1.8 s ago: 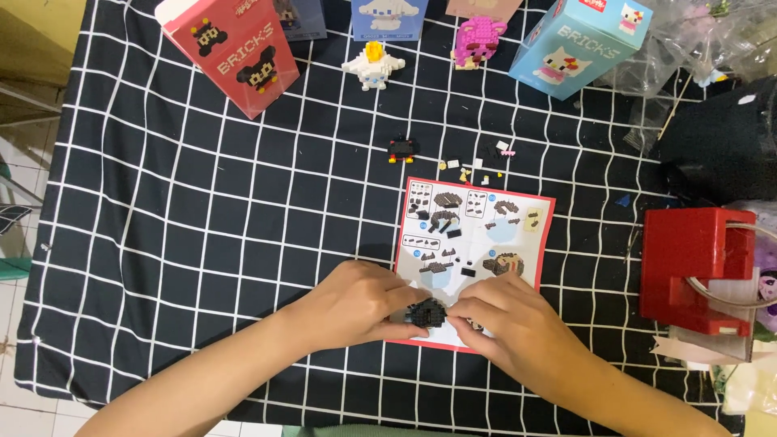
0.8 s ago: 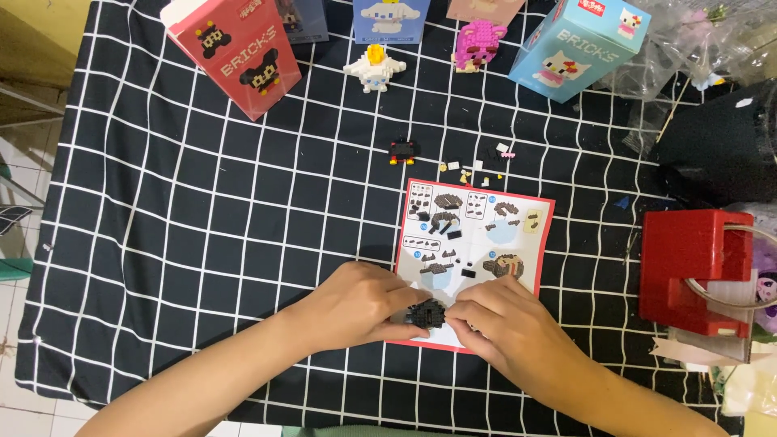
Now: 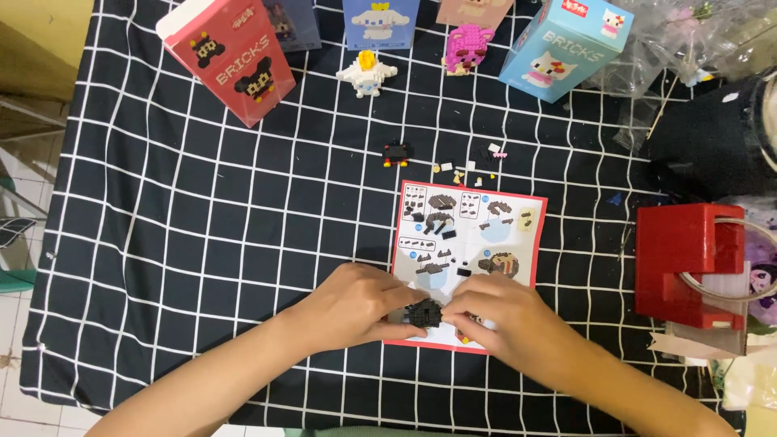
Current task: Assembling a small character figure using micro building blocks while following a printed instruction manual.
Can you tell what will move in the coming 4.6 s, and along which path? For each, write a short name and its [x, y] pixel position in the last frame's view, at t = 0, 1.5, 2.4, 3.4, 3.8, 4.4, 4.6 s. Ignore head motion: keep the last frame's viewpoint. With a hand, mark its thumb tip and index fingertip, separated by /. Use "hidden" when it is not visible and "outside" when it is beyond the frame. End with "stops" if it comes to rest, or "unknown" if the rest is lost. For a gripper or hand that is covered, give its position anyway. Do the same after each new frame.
black micro-block head assembly: [424, 313] [417, 274] [427, 285] [429, 292] [425, 289] stops
left hand: [421, 338]/[420, 296] [409, 300]/[418, 258] [418, 310]/[423, 273] [417, 310]/[423, 278] [412, 308]/[416, 275] [406, 309]/[419, 282] [419, 314]/[425, 282]
right hand: [449, 326]/[444, 321] [454, 275]/[448, 270] [436, 319]/[438, 317] [428, 306]/[425, 307] [420, 303]/[423, 304] [430, 312]/[412, 309] [428, 301]/[413, 305]

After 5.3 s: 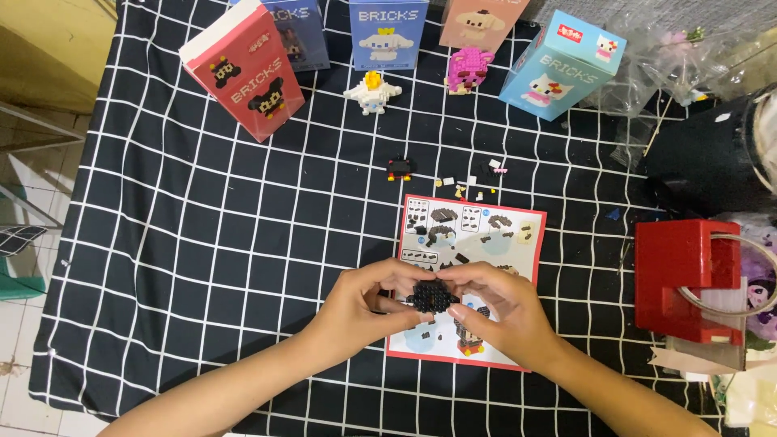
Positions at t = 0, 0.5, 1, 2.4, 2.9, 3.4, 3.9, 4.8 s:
black micro-block head assembly: [431, 296] [450, 343] [450, 353] [426, 319] stops
small black brick: [464, 284] [464, 284] [464, 284] [467, 293] [441, 323] hidden hidden hidden
left hand: [427, 321]/[435, 279] [444, 365]/[450, 339] [446, 371]/[448, 353] [427, 340]/[424, 300] [429, 339]/[423, 302] [424, 338]/[422, 303] stops
right hand: [451, 309]/[440, 275] [460, 359]/[453, 326] [459, 373]/[455, 336] [472, 304]/[471, 290] [449, 337]/[445, 323] [430, 333]/[429, 323] [431, 335]/[427, 326] [431, 335]/[425, 329]

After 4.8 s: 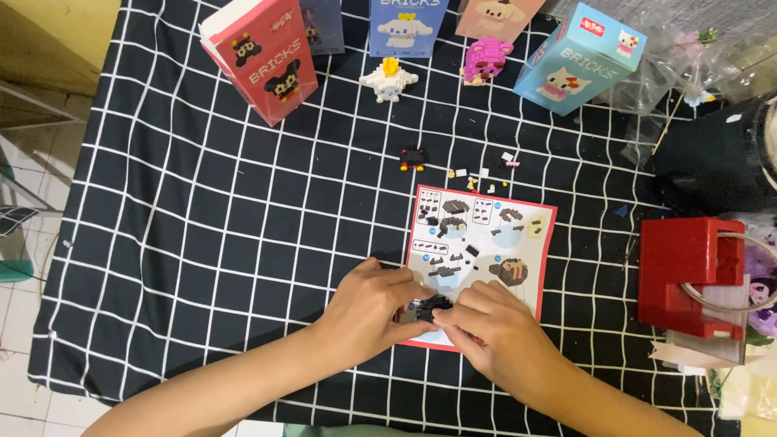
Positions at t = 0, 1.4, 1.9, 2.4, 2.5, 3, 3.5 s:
small black brick: [472, 251] [448, 305] [436, 305] [435, 306] [435, 306] [434, 306] hidden
right hand: [442, 325]/[436, 319] [452, 317]/[451, 310] [441, 317]/[446, 322] [437, 312]/[446, 317] [437, 311]/[448, 320] [433, 314]/[444, 313] [449, 302]/[454, 313]

